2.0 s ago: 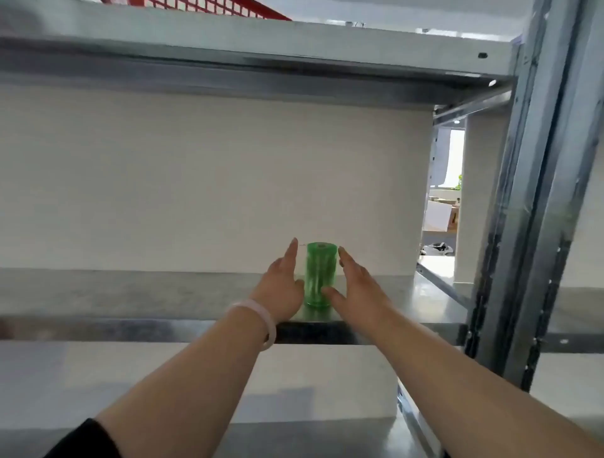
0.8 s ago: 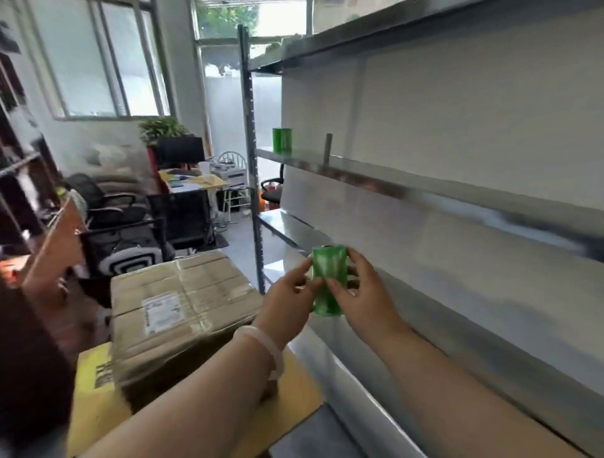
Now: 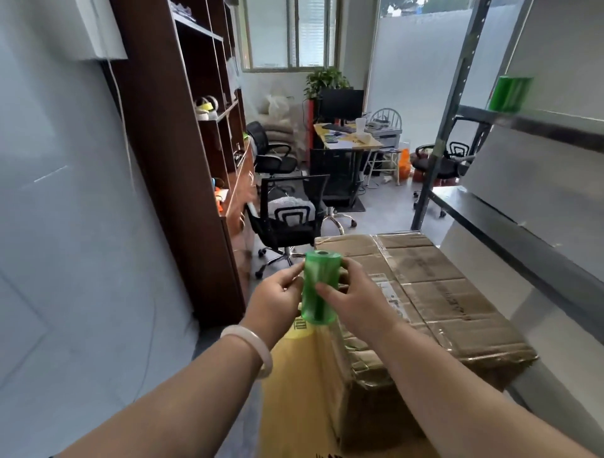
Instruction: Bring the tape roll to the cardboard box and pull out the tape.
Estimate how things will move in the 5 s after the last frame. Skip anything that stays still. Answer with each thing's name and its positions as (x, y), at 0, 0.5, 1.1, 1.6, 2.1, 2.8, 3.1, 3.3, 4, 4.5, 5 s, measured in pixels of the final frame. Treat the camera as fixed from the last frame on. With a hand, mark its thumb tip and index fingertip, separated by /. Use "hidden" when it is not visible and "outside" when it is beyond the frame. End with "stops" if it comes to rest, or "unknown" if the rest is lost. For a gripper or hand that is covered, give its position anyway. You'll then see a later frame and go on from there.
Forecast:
green tape roll: (321, 287) (310, 277) (293, 309) (291, 310) (281, 299) (291, 299) (290, 295) (288, 293) (283, 294) (284, 290) (278, 291)
left hand: (304, 275)/(307, 261) (299, 264)/(309, 259) (290, 296)/(291, 301) (295, 290)/(291, 303) (290, 270)/(280, 279) (300, 284)/(297, 288) (302, 274)/(300, 280) (303, 270)/(302, 275) (299, 272)/(298, 280) (290, 274)/(285, 277) (289, 270)/(283, 271)
right hand: (314, 283)/(327, 259) (304, 269)/(323, 256) (285, 302)/(305, 291) (284, 300)/(306, 303) (278, 289)/(298, 296) (282, 282)/(311, 294) (281, 280)/(313, 292) (279, 278)/(309, 289) (275, 270)/(296, 284) (274, 265)/(302, 284) (270, 270)/(297, 286)

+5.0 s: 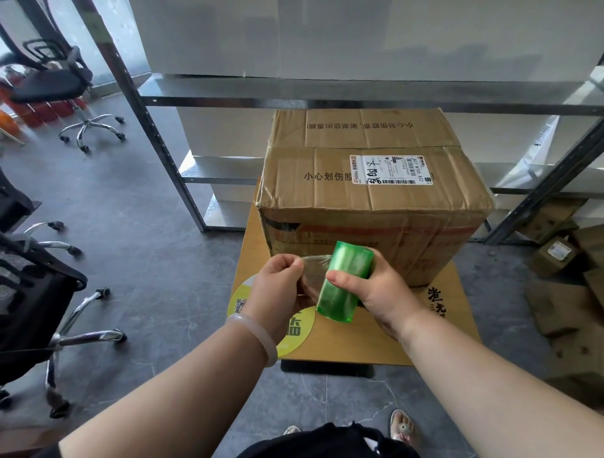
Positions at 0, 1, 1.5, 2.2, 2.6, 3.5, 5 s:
green tape roll: (344, 281) (346, 278) (345, 277) (351, 285) (353, 288) (345, 291) (324, 282)
left hand: (301, 261)/(307, 268) (331, 261)/(336, 264) (320, 251)/(326, 258) (336, 256)/(341, 269) (331, 255)/(335, 263) (290, 254)/(296, 259) (291, 267)/(290, 268)
right hand: (327, 278)/(340, 254) (340, 294)/(339, 248) (339, 288)/(341, 250) (347, 298)/(348, 254) (348, 299)/(349, 258) (324, 275)/(337, 261) (314, 277)/(319, 253)

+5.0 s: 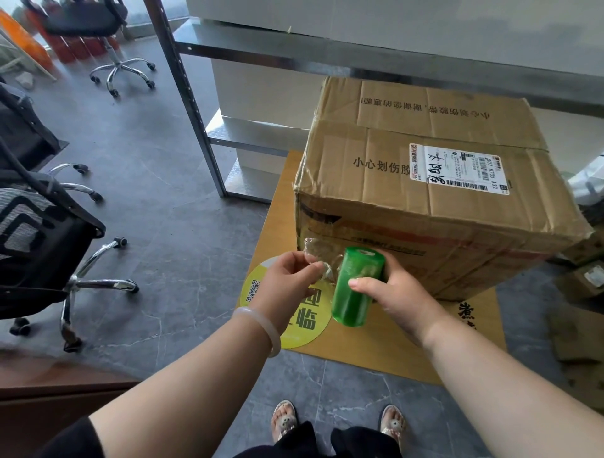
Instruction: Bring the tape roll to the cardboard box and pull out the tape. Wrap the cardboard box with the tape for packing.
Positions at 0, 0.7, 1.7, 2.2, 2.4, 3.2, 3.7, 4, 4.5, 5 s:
green tape roll: (357, 286) (360, 286) (360, 292) (360, 292) (357, 293) (356, 285) (363, 265) stops
left hand: (321, 263)/(319, 264) (323, 278)/(322, 260) (314, 264)/(318, 272) (296, 258)/(304, 241) (295, 267)/(308, 244) (293, 238)/(302, 245) (294, 221)/(293, 237) (303, 216)/(293, 239) (306, 237)/(303, 230) (338, 250)/(310, 216)
right hand: (347, 280)/(355, 252) (346, 280)/(359, 250) (350, 287)/(358, 253) (350, 287)/(360, 253) (344, 289)/(356, 253) (338, 285)/(355, 255) (337, 270)/(369, 243) stops

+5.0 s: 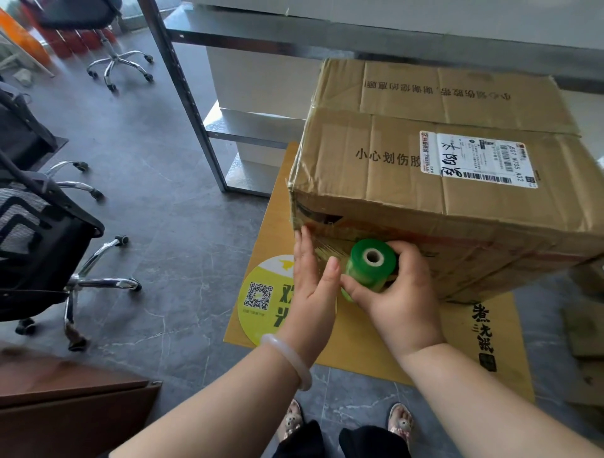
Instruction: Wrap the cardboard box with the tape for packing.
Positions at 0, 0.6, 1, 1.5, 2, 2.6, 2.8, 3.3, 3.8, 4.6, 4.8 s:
green tape roll: (368, 267) (365, 270) (389, 276) (414, 282) (482, 289) (547, 307) (586, 310) outside outside outside outside
left hand: (339, 255)/(308, 217) (370, 268)/(345, 242) (390, 269)/(334, 241) (438, 273)/(369, 262) (513, 276)/(403, 271) (559, 288)/(450, 290) (600, 288)/(485, 305) outside/(527, 285) outside/(536, 246) outside/(560, 214) outside/(550, 207)
right hand: (338, 277)/(376, 250) (348, 292)/(377, 253) (366, 294)/(383, 249) (413, 315)/(428, 261) (486, 324)/(491, 258) (573, 345)/(548, 272) outside outside outside outside outside

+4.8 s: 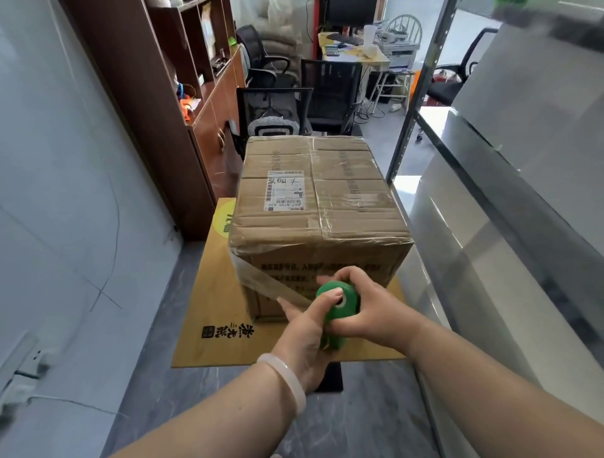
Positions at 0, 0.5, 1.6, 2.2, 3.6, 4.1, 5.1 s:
green tape roll: (336, 310) (360, 302) (440, 261) (424, 235) (369, 254) (373, 249) (391, 222)
left hand: (343, 297)/(295, 283) (373, 292)/(309, 282) (440, 247)/(368, 277) (428, 230)/(433, 243) (364, 243)/(364, 257) (371, 222)/(345, 275) (379, 216)/(362, 267)
right hand: (319, 326)/(327, 282) (363, 326)/(344, 283) (440, 271)/(435, 241) (426, 249)/(407, 225) (397, 222)/(365, 231) (399, 208)/(374, 219) (418, 196)/(374, 215)

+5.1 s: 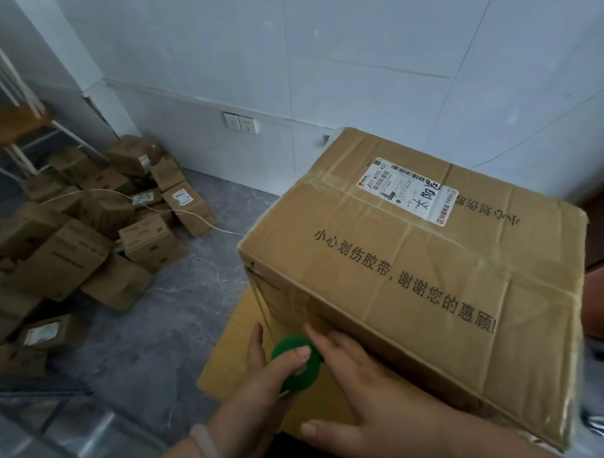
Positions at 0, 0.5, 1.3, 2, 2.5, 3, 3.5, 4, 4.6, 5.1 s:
green tape roll: (294, 365) (344, 401) (441, 457) outside outside outside outside outside (571, 292) (600, 265)
left hand: (319, 359)/(271, 310) (368, 395)/(294, 337) outside/(397, 398) outside/(420, 445) outside outside/(514, 417) outside/(520, 382) outside/(601, 327) (583, 286)/(504, 315) (596, 252)/(541, 255)
right hand: (296, 429)/(300, 318) outside/(339, 358) outside/(429, 393) outside/(519, 455) outside outside outside outside outside/(571, 281) outside/(600, 257)

